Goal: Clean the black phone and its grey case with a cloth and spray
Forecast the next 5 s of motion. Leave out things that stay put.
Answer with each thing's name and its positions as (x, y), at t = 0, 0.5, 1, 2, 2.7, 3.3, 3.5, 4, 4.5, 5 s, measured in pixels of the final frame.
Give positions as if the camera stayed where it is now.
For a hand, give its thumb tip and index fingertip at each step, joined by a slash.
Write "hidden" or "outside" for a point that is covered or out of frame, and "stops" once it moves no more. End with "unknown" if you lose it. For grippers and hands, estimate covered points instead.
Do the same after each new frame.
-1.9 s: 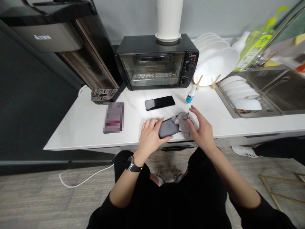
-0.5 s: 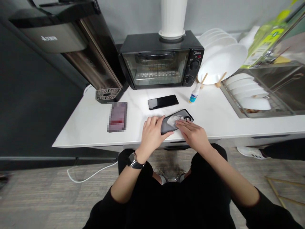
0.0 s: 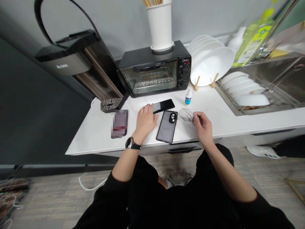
black smartphone: (162, 106) (161, 103) (165, 129) (168, 127) (168, 128) (168, 125) (167, 125) (167, 124) (168, 123) (170, 122)
grey cleaning cloth: (186, 116) (180, 125) (185, 122) (163, 131) (177, 121) (167, 123) (172, 116) (176, 114) (165, 126) (162, 125)
left hand: (159, 116)/(154, 106) (152, 109)/(153, 105) (163, 132)/(162, 128) (164, 140)/(154, 122) (167, 140)/(156, 121) (164, 136)/(154, 119) (166, 137)/(154, 119) (167, 137)/(154, 119) (164, 137)/(154, 120) (161, 137)/(154, 120)
right hand: (195, 115)/(192, 116) (186, 119)/(181, 118) (187, 120)/(186, 115) (165, 145)/(159, 131) (168, 140)/(169, 121) (162, 144)/(162, 126) (164, 130)/(168, 115) (170, 128)/(173, 113) (162, 147)/(160, 128) (151, 152)/(152, 131)

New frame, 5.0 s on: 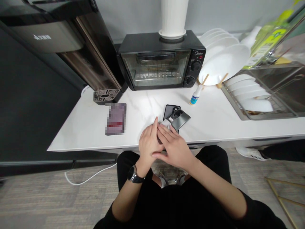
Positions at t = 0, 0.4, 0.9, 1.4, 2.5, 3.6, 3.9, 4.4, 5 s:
grey cleaning cloth: (166, 125) (181, 112) (184, 118) (168, 129) (182, 111) (167, 130) (184, 114) (168, 129) (166, 126)
left hand: (163, 136)/(157, 117) (170, 138)/(159, 117) (169, 137)/(160, 117) (160, 135)/(157, 117) (170, 137)/(158, 116) (161, 135)/(157, 118) (171, 138)/(158, 117) (164, 136)/(157, 117) (162, 135)/(157, 118)
right hand: (153, 154)/(155, 130) (173, 126)/(178, 109) (172, 138)/(172, 119) (153, 156)/(155, 132) (173, 122)/(177, 108) (155, 158)/(155, 134) (176, 127)/(179, 111) (158, 153)/(157, 132) (154, 146)/(156, 128)

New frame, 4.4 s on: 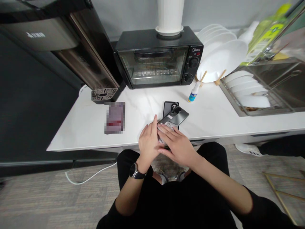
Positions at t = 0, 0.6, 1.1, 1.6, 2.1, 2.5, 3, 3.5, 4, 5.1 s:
grey cleaning cloth: (167, 127) (165, 123) (179, 108) (183, 113) (168, 126) (172, 116) (180, 110) (179, 113) (168, 124) (172, 122)
left hand: (163, 134)/(156, 115) (161, 133)/(156, 115) (168, 134)/(158, 115) (169, 134)/(159, 114) (166, 134)/(158, 115) (164, 134)/(158, 115) (168, 134)/(158, 115) (169, 134)/(159, 115) (165, 135)/(158, 115) (163, 135)/(158, 115)
right hand: (157, 150)/(156, 129) (153, 143)/(155, 125) (167, 121)/(172, 107) (174, 124)/(177, 109) (163, 142)/(165, 122) (159, 132)/(164, 114) (169, 124)/(173, 108) (172, 127)/(174, 111) (166, 139)/(164, 122) (154, 143)/(156, 123)

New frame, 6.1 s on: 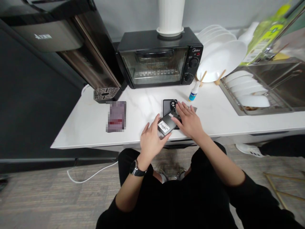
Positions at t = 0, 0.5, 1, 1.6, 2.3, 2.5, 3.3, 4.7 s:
black smartphone: (170, 122) (170, 122) (170, 122) (174, 120) (170, 123) (175, 120) (171, 122) (176, 119)
grey cleaning cloth: (184, 109) (178, 112) (176, 111) (168, 118) (175, 109) (163, 121) (176, 112) (162, 128)
right hand: (170, 120)/(174, 107) (168, 128)/(170, 113) (170, 124)/(170, 112) (162, 133)/(163, 116) (165, 126)/(166, 111) (164, 129)/(164, 114) (168, 127)/(170, 112) (161, 143)/(160, 122)

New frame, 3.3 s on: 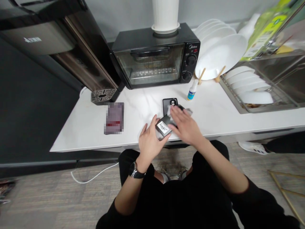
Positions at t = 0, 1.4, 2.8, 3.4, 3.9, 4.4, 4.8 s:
black smartphone: (169, 123) (174, 119) (174, 118) (170, 117) (170, 118) (168, 122) (170, 121)
grey cleaning cloth: (174, 112) (160, 129) (163, 127) (192, 114) (182, 114) (173, 114) (184, 113)
left hand: (166, 134)/(156, 116) (164, 134)/(156, 116) (166, 135)/(158, 117) (158, 127)/(158, 123) (166, 129)/(159, 118) (164, 130)/(163, 126) (165, 130)/(163, 129)
right hand: (166, 128)/(168, 112) (159, 145)/(158, 123) (163, 141)/(160, 121) (193, 116)/(187, 110) (189, 125)/(180, 113) (174, 120)/(167, 113) (173, 119)/(178, 109)

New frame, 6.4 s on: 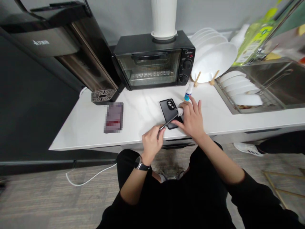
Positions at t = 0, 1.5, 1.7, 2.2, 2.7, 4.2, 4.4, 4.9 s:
black smartphone: (171, 120) (168, 121) (169, 120) (169, 119) (169, 119) (173, 114) (171, 118) (175, 114)
grey cleaning cloth: (180, 112) (171, 115) (173, 113) (176, 111) (178, 110) hidden (163, 112) hidden
right hand: (168, 124)/(174, 110) (164, 126)/(169, 111) (164, 125)/(169, 111) (168, 121)/(173, 108) (169, 119)/(174, 107) (154, 128)/(148, 121) (166, 114)/(161, 112) (157, 124)/(151, 119)

